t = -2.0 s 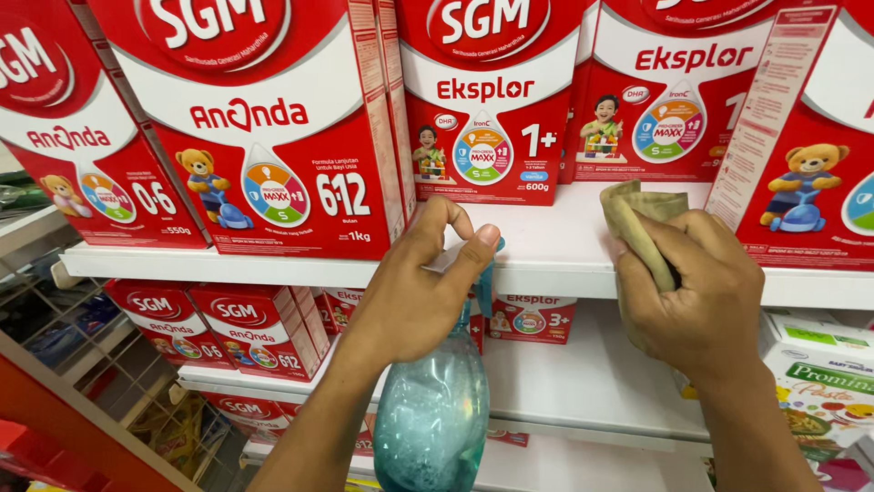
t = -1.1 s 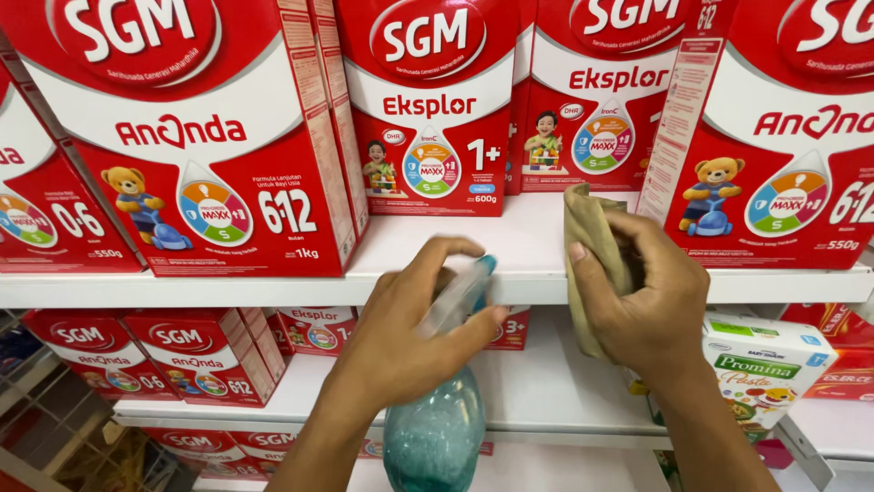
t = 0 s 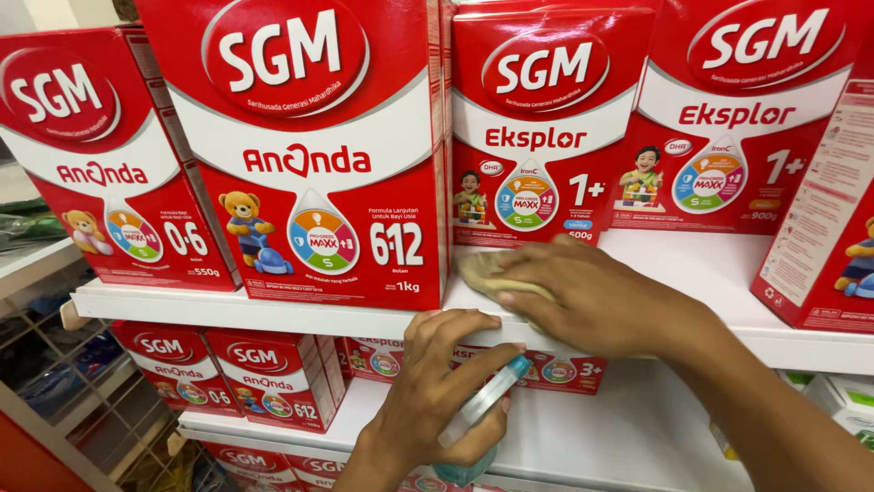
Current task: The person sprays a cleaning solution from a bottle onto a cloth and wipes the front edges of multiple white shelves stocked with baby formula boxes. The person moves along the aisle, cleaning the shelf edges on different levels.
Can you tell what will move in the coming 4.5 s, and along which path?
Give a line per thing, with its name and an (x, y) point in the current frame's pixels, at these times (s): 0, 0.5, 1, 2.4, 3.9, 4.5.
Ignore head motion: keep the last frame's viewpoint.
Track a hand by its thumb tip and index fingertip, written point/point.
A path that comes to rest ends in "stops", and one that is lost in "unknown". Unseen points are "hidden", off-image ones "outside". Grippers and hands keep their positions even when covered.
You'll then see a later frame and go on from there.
teal spray bottle: (464, 437) (471, 426) (466, 429) (470, 436) (530, 465) (452, 474)
yellowish cleaning cloth: (498, 276) (611, 288) (469, 261) (549, 270) (652, 280) (464, 271)
left hand: (498, 408)/(514, 351) (494, 411)/(513, 348) (496, 413)/(517, 355) (496, 407)/(514, 352) (570, 426)/(585, 371) (479, 431)/(489, 371)
right hand: (505, 299)/(493, 280) (634, 324)/(623, 297) (465, 282)/(469, 284) (554, 299)/(570, 293) (658, 296)/(679, 310) (469, 281)/(484, 296)

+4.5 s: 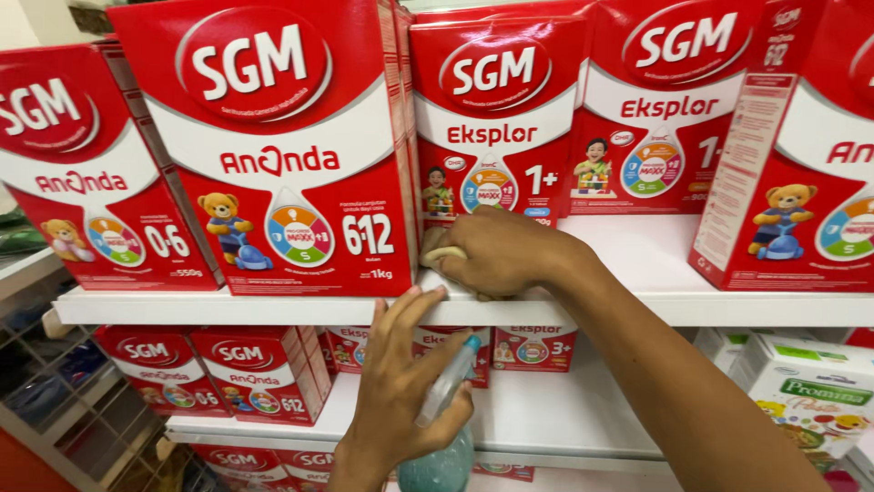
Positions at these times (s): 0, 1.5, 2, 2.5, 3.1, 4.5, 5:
teal spray bottle: (440, 430) (402, 444) (412, 444) (489, 450) (750, 460) (499, 405) (594, 428)
yellowish cleaning cloth: (441, 254) (529, 260) (519, 258) (579, 260) outside (571, 366) (720, 366)
red SGM Ananda 6-12 550g box: (799, 150) (799, 150) (799, 150) (799, 150) (799, 150) (493, 152) (500, 149)
left hand: (462, 393)/(467, 339) (444, 395)/(451, 353) (456, 397)/(465, 347) (532, 403)/(543, 354) (777, 396)/(815, 330) (492, 330)/(488, 276) (603, 319)/(612, 324)
right hand: (446, 262)/(460, 275) (534, 278)/(563, 285) (515, 269)/(545, 294) (596, 285)/(604, 285) outside (577, 327)/(586, 240) (761, 318)/(733, 261)

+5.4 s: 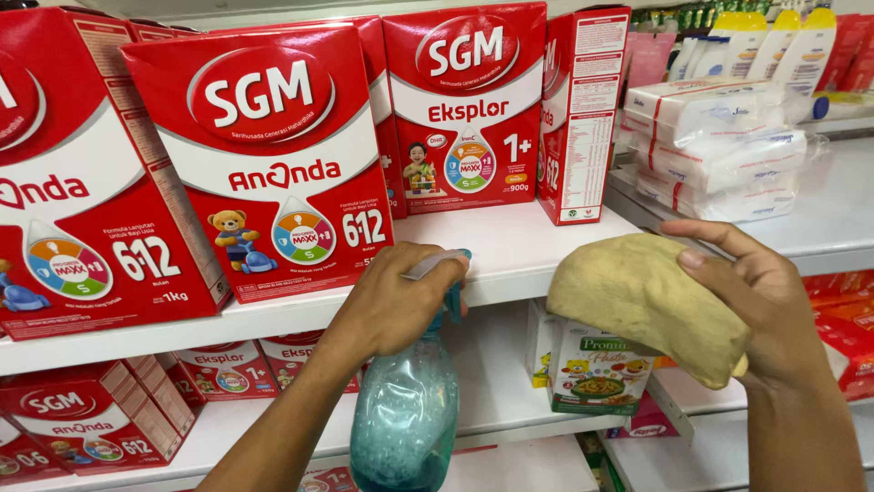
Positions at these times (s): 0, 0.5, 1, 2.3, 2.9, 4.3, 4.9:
teal spray bottle: (408, 390) (466, 392) (439, 399) (437, 354) (439, 357) (537, 338) (544, 333)
yellowish cleaning cloth: (645, 301) (699, 262) (604, 233) (450, 246) (430, 221) (582, 229) (588, 231)
left hand: (463, 259)/(451, 304) (515, 257)/(508, 288) (456, 333)/(452, 309) (449, 344)/(444, 314) (451, 348)/(445, 320) (553, 324)/(543, 296) (555, 324)/(545, 301)
right hand: (688, 260)/(667, 233) (788, 221)/(736, 213) (613, 256)/(612, 229) (474, 259)/(459, 257) (452, 239)/(433, 237) (603, 258)/(589, 254) (596, 234)/(599, 234)

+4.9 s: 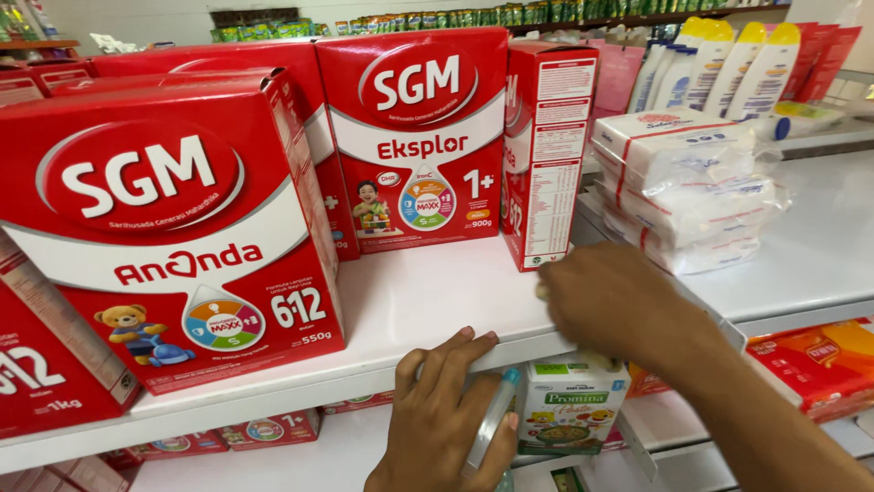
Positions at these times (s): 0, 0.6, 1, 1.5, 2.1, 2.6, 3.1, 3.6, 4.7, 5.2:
teal spray bottle: (494, 430) (494, 430) (487, 432) (490, 431) (490, 433) (499, 432) (493, 435) (396, 472) outside outside
yellowish cleaning cloth: (546, 291) (558, 283) (475, 279) (500, 288) (464, 277) (594, 291) (572, 295) (455, 315) (397, 408) (400, 423)
red SGM Ananda 6-12 550g box: (178, 243) (178, 243) (178, 243) (178, 243) (178, 243) (178, 243) (178, 243) (178, 243) (191, 250) (228, 245)
left hand: (506, 419)/(495, 386) (504, 420)/(493, 387) (502, 425)/(489, 384) (500, 426)/(490, 386) (500, 429)/(489, 389) (509, 427)/(498, 389) (506, 426)/(493, 394) (407, 457)/(399, 422) (135, 488)/(150, 437) (135, 480)/(191, 431)
right hand: (555, 297)/(559, 293) (577, 293)/(564, 278) (484, 283)/(476, 276) (509, 296)/(512, 285) (483, 301)/(470, 291) (604, 306)/(594, 298) (599, 300)/(586, 295) (469, 346)/(467, 329) (350, 373)/(329, 299) (351, 398)/(348, 299)

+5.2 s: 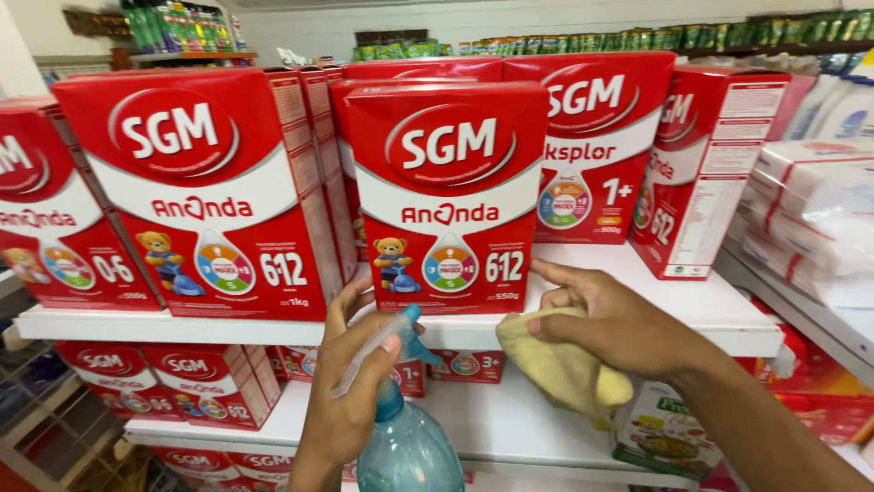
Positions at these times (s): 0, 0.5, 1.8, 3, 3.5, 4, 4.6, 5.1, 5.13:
teal spray bottle: (404, 430) (560, 426) (609, 417) (685, 345) (692, 351) (567, 337) (544, 369) (635, 396) (635, 395)
yellowish cleaning cloth: (560, 361) (719, 378) (692, 389) (745, 305) (745, 300) (616, 279) (615, 288) (714, 308) (716, 307)
red SGM Ananda 6-12 550g box: (448, 205) (646, 201) (554, 189) (546, 191) (546, 191) (546, 191) (607, 201) (677, 201) (677, 199)
red SGM Ananda 6-12 550g box: (703, 171) (703, 171) (703, 171) (854, 169) (828, 137) (870, 104) (870, 104) hidden hidden
left hand: (396, 342)/(417, 326) (586, 345)/(597, 326) (632, 348)/(626, 332) (720, 327)/(710, 317) (719, 332)/(711, 320) (570, 312)/(584, 293) (552, 304)/(577, 304) (671, 329)/(678, 322) (671, 327)/(679, 322)
right hand: (532, 328)/(520, 262) (722, 322)/(710, 260) (655, 335)/(639, 258) (745, 226)/(825, 226) (707, 252)/(780, 221) (660, 264)/(701, 259) (674, 292)/(700, 216) (739, 289)/(751, 237) (738, 288)/(753, 234)

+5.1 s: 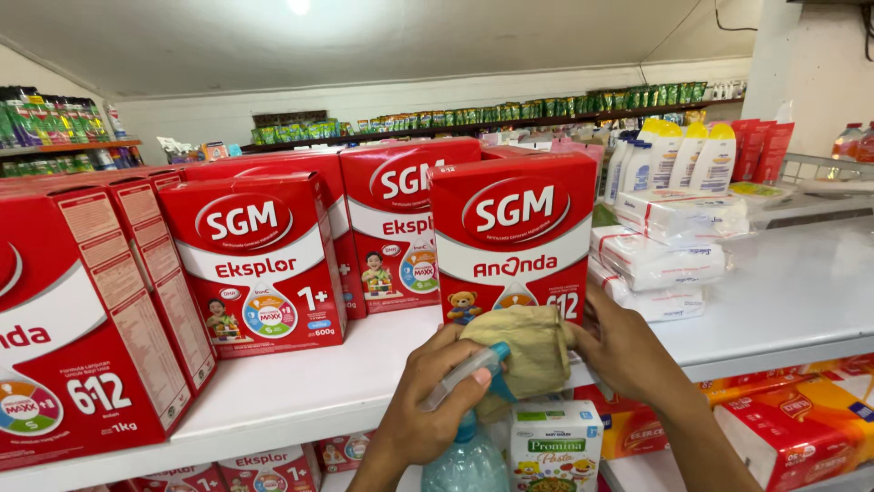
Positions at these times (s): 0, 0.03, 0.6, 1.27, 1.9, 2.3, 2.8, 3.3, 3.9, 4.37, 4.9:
teal spray bottle: (466, 448) (465, 446) (481, 489) outside outside outside outside outside outside outside outside
yellowish cleaning cloth: (519, 350) (519, 349) (533, 383) outside (454, 443) (209, 458) outside outside outside outside outside
red SGM Ananda 6-12 550g box: (513, 253) (513, 251) (510, 274) (510, 274) (510, 274) hidden hidden hidden hidden hidden hidden
left hand: (486, 376)/(498, 368) (485, 375)/(498, 367) (497, 432)/(499, 404) outside outside outside outside outside outside outside outside
right hand: (560, 324)/(564, 278) (560, 323)/(565, 274) (615, 328)/(610, 296) outside/(459, 488) outside/(421, 475) outside/(175, 478) outside outside outside outside outside

